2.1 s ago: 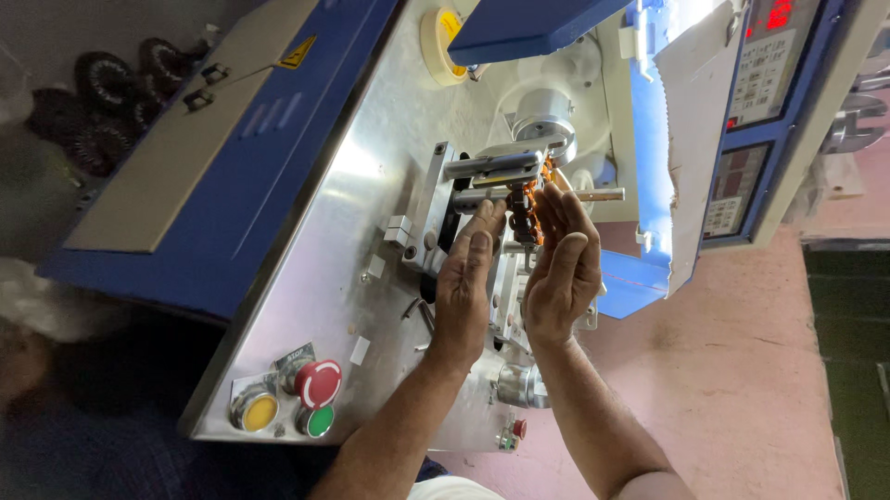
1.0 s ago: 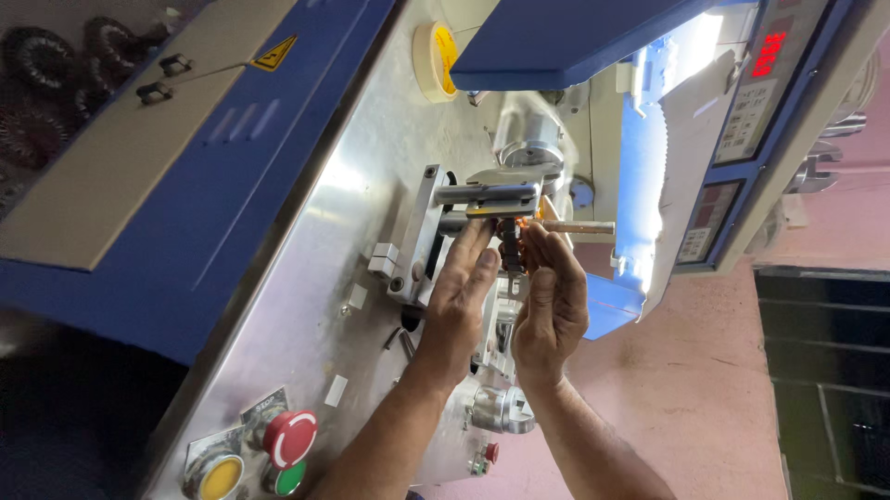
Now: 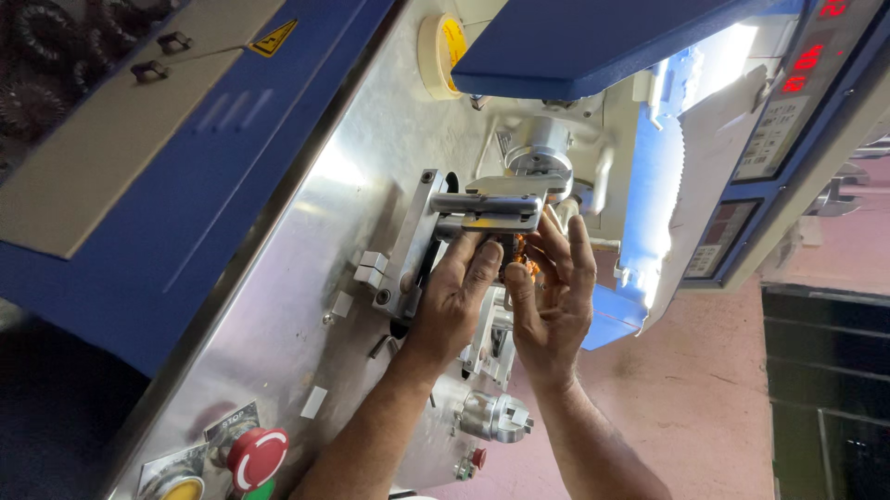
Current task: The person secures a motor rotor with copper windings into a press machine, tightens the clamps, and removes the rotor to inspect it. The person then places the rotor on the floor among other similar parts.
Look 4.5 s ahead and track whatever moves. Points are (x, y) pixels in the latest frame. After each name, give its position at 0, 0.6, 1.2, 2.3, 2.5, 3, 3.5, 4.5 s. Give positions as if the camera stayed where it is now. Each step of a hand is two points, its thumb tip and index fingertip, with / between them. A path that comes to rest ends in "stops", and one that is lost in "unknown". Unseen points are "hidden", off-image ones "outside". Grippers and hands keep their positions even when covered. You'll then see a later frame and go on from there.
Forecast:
round motor rotor with copper windings: (515, 253) (562, 264) (663, 272) (802, 304) (804, 302) (802, 299) (781, 308) (826, 324)
left hand: (493, 246)/(510, 212) (493, 305)/(479, 235) (492, 264)/(470, 228) (446, 279)/(448, 263) (446, 281)/(441, 261) (456, 287)/(447, 268) (462, 294)/(447, 264) (489, 270)/(453, 243)
right hand: (515, 267)/(580, 217) (535, 301)/(611, 243) (570, 389)/(630, 323) (520, 294)/(566, 257) (517, 287)/(565, 250) (518, 285)/(561, 248) (529, 375)/(564, 354) (516, 400)/(543, 371)

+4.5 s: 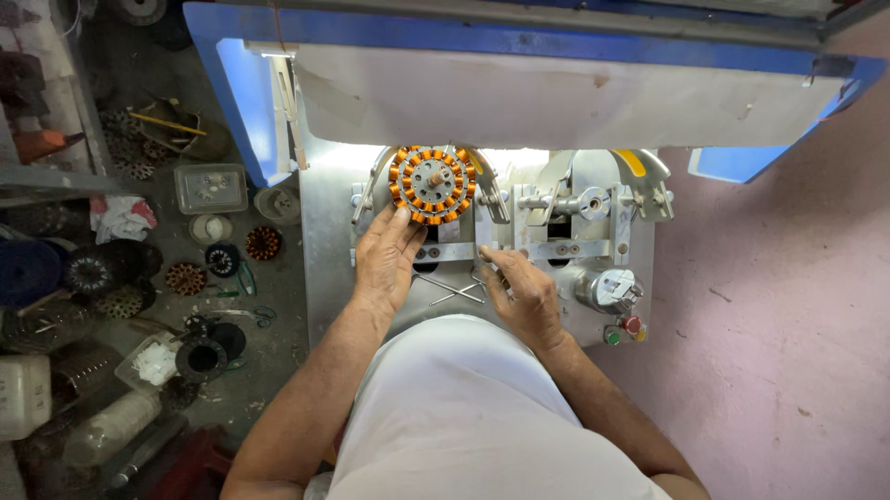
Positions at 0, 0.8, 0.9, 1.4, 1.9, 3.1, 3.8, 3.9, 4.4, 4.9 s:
round motor rotor with copper windings: (432, 182) (449, 164) stops
left hand: (400, 210)/(405, 194) (376, 303)/(352, 274) (375, 301)/(350, 273) (375, 300)/(350, 275) (372, 300)/(353, 278) (388, 254)/(385, 234) (371, 294)/(353, 266) (367, 296)/(348, 269) (406, 283)/(386, 253) (458, 234)/(376, 180)
right hand: (482, 270)/(483, 247) (481, 244)/(482, 227) (481, 244)/(482, 227) (481, 244)/(480, 229) (480, 241)/(480, 224) (474, 257)/(476, 238) (485, 242)/(486, 224) stops

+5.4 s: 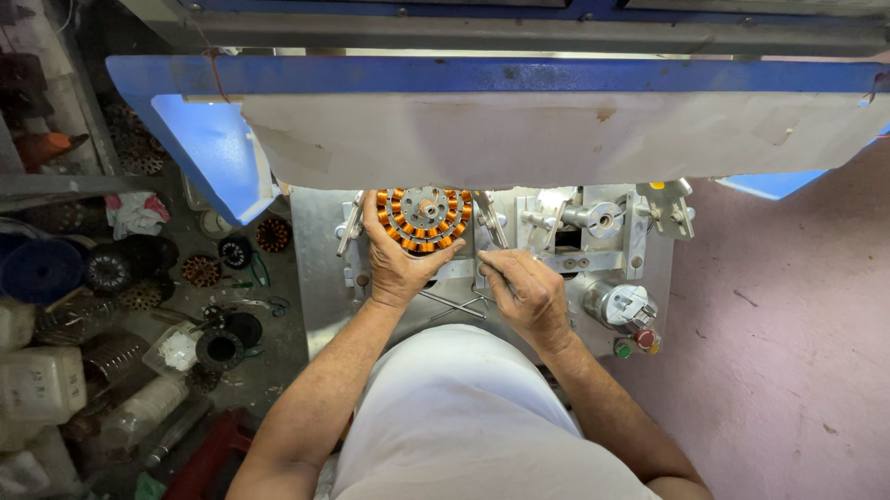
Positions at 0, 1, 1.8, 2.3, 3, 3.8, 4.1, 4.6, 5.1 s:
left hand: (460, 245)/(377, 192) (462, 248)/(380, 189) (436, 286)/(374, 230) (375, 308)/(345, 284) (340, 261)/(325, 254) (334, 236)/(330, 226) stops
right hand: (483, 270)/(482, 257) (483, 272)/(485, 257) (482, 278)/(485, 257) (485, 276)/(486, 261) (493, 227)/(495, 209) (492, 229)/(496, 207) (497, 230)/(495, 206) (505, 228)/(498, 208) (502, 221)/(500, 205)

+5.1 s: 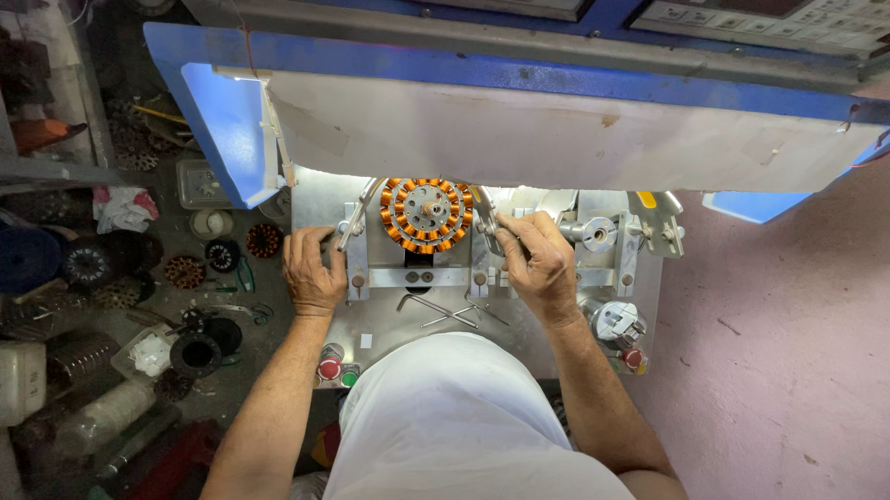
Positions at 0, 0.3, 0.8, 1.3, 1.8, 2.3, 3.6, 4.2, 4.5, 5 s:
left hand: (338, 240)/(331, 229) (337, 241)/(330, 229) (338, 241)/(329, 229) (339, 240)/(331, 228) (334, 244)/(326, 236) (352, 250)/(339, 236) (365, 232)/(355, 227) (369, 233)/(355, 224) (377, 248)/(333, 228) (344, 244)/(311, 193)

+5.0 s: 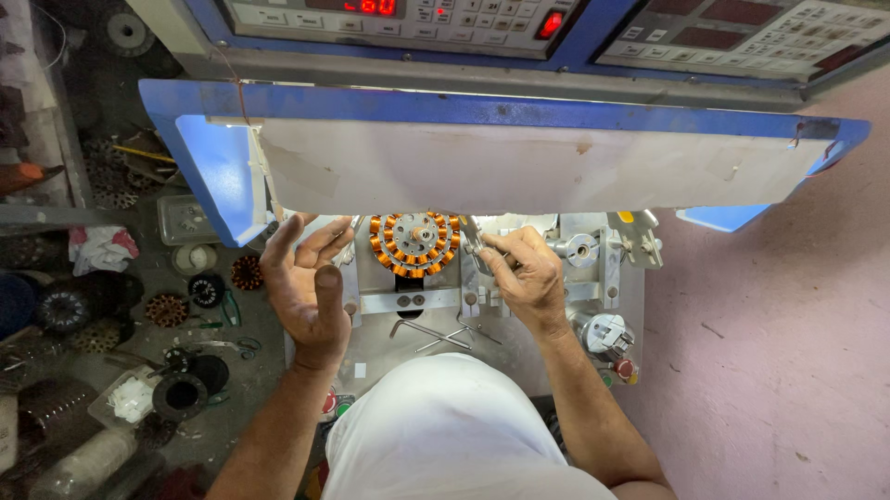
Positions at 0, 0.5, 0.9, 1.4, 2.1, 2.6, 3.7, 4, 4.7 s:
left hand: (330, 270)/(298, 221) (330, 245)/(307, 211) (357, 237)/(312, 198) (369, 238)/(343, 205) (362, 254)/(332, 214) (359, 251)/(331, 215) (362, 254)/(337, 217) (363, 255)/(337, 221) (377, 306)/(360, 290)
right hand: (483, 252)/(484, 237) (485, 251)/(486, 235) (484, 251)/(485, 234) (483, 249)/(483, 232) (493, 250)/(523, 205) (495, 245)/(509, 210) (491, 247)/(496, 220) stops

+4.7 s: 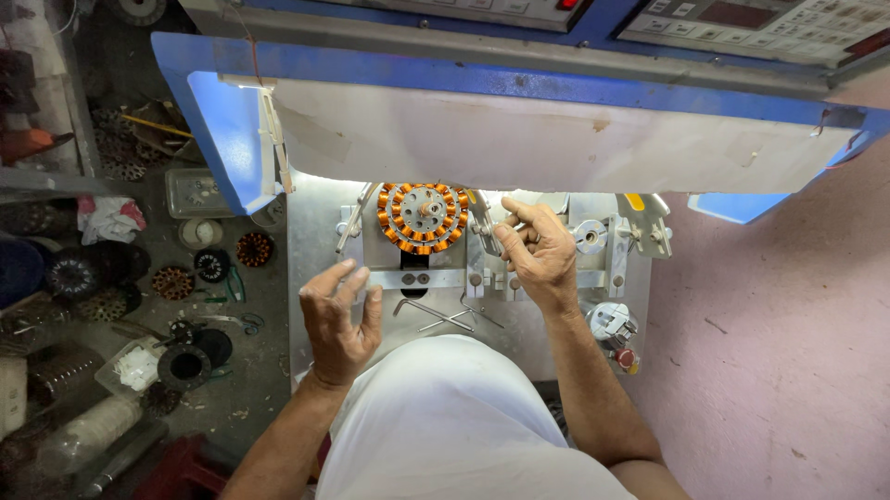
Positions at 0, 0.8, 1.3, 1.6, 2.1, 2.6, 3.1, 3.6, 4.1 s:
left hand: (381, 288)/(364, 272) (461, 277)/(370, 215) (459, 250)/(376, 200) (458, 255)/(376, 197) (434, 285)/(363, 232) (431, 287)/(368, 235) (431, 284)/(369, 234) (450, 261)/(409, 201) (449, 224)/(439, 196)

